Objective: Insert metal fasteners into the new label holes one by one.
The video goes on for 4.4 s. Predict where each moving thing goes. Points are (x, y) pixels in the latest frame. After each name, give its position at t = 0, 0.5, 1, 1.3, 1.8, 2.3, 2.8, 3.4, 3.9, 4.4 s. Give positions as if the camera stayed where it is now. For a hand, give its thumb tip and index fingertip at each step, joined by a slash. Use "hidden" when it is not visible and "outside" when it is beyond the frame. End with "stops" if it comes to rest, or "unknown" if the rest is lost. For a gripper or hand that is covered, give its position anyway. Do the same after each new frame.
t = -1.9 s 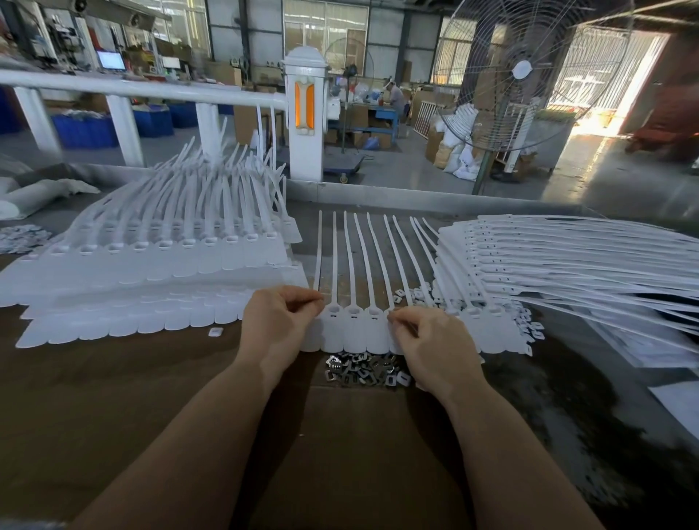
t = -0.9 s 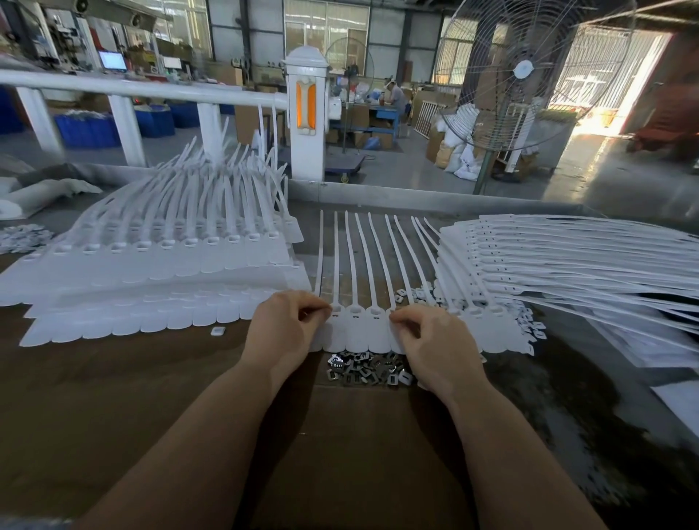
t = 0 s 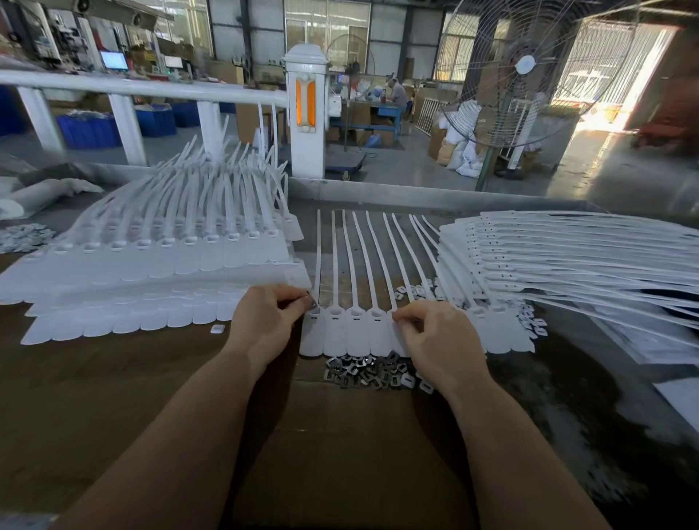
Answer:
left hand: (308, 295)/(310, 291) (310, 298)/(313, 294) (302, 296)/(312, 292) (301, 301)/(316, 297) (295, 300)/(317, 300) (290, 300)/(315, 293) (298, 299)/(322, 303) (310, 301)/(314, 298) (309, 296)/(311, 296) (316, 303)/(314, 301)

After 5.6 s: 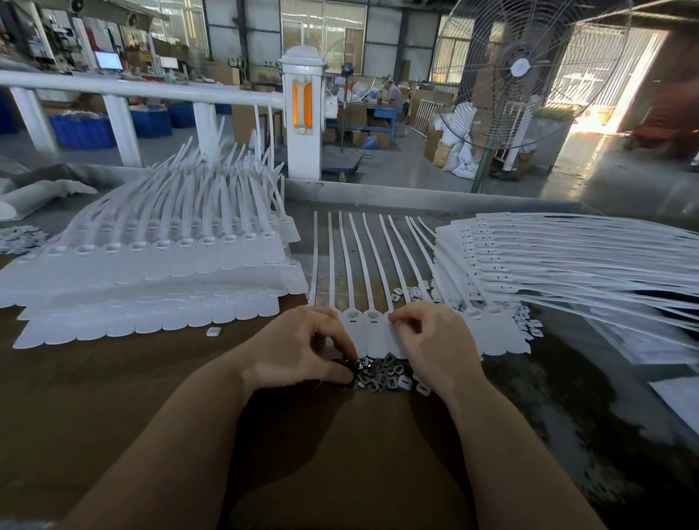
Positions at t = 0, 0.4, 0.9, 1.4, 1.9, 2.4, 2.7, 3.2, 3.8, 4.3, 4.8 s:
small metal fastener: (354, 368) (356, 358) (342, 318) (328, 312) (330, 312) (330, 311) (330, 312) (330, 312) (330, 313) (330, 312) hidden
left hand: (360, 375)/(365, 361) (362, 358)/(365, 359) (340, 316)/(346, 316) (325, 306)/(329, 303) (325, 297)/(328, 302) (325, 292)/(327, 296) (324, 296)/(327, 299) (313, 302)/(327, 298) (312, 299)/(333, 303) (307, 299)/(331, 305) (357, 321)/(365, 322)

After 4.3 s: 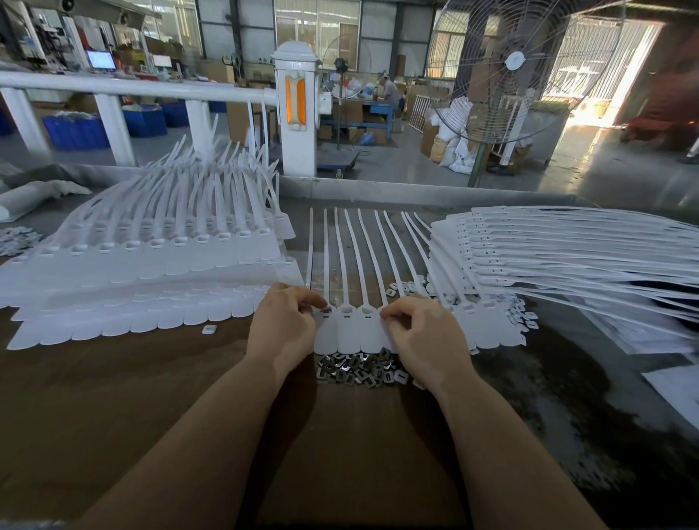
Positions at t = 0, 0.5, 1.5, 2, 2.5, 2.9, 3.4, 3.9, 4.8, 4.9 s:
small metal fastener: hidden hidden (377, 359) (357, 313) (343, 298) (345, 296) (345, 306) (346, 310) hidden hidden
left hand: (303, 296)/(327, 301) (353, 317)/(360, 318) (378, 358)/(381, 357) (352, 311)/(367, 308) (340, 297)/(347, 295) (344, 295)/(347, 290) (346, 292)/(346, 294) (350, 301)/(347, 298) (377, 326)/(384, 326) (384, 348)/(390, 345)

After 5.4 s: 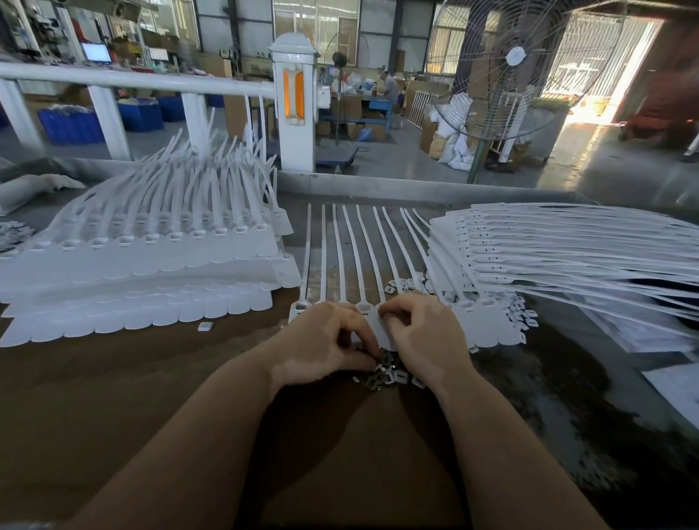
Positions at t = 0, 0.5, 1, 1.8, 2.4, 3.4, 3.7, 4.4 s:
small metal fastener: (378, 362) (355, 308) (346, 307) (353, 303) (354, 305) (354, 306) (354, 307) hidden
left hand: (380, 362)/(388, 357) (352, 307)/(361, 303) (346, 310)/(354, 294) (349, 294)/(353, 281) (352, 299)/(354, 284) (332, 293)/(357, 296) (330, 291)/(360, 297) (373, 336)/(377, 336)
right hand: (385, 308)/(374, 306) (386, 307)/(373, 305) (385, 309)/(370, 306) (379, 308)/(368, 307) (377, 308)/(368, 307) (380, 308)/(369, 307) (377, 308)/(368, 305) (400, 302)/(378, 298)

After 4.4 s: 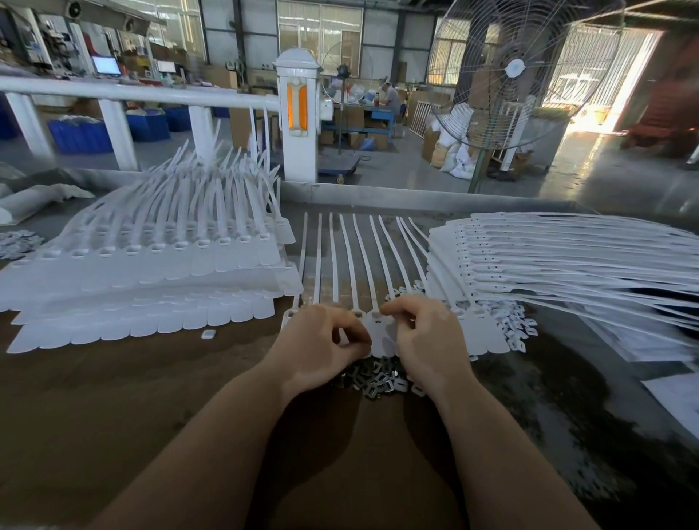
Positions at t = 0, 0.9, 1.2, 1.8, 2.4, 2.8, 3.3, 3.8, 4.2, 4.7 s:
small metal fastener: hidden hidden hidden hidden (388, 376) (393, 369) (392, 366) (362, 309) (362, 313) (365, 315)
left hand: (373, 345)/(377, 345) (391, 373)/(390, 372) (395, 385)/(396, 377) (389, 370)/(395, 367) (387, 375)/(396, 370) (394, 371)/(399, 363) (395, 370)/(395, 367) (356, 310)/(360, 303) (357, 310)/(363, 308) (360, 312)/(365, 312)
right hand: (400, 311)/(378, 308) (402, 307)/(383, 304) (402, 307)/(382, 306) (402, 309)/(382, 307) (403, 308)/(383, 307) (401, 309)/(382, 306) (402, 310)/(383, 307) (377, 308)/(366, 301) (364, 314)/(359, 308) (369, 311)/(361, 308)

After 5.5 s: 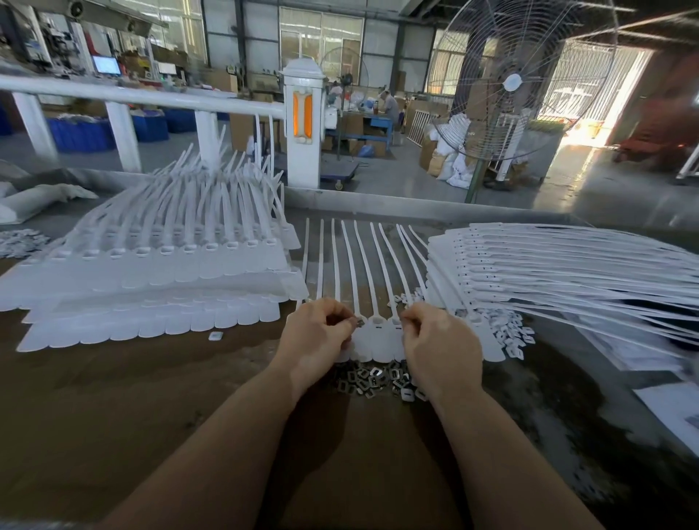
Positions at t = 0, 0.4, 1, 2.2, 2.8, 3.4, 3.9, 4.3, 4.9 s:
small metal fastener: (359, 321) (361, 321) (360, 319) (377, 319) (376, 318) hidden hidden hidden hidden
small metal fastener: hidden hidden hidden hidden hidden (401, 364) (396, 345) (387, 322) (383, 320)
left hand: (354, 315)/(359, 319) (356, 314)/(360, 317) (352, 316)/(359, 319) (378, 313)/(378, 312) (364, 310)/(381, 310) (402, 367)/(411, 361) (397, 345)/(399, 342) (385, 319)/(392, 318) (384, 321)/(393, 313)

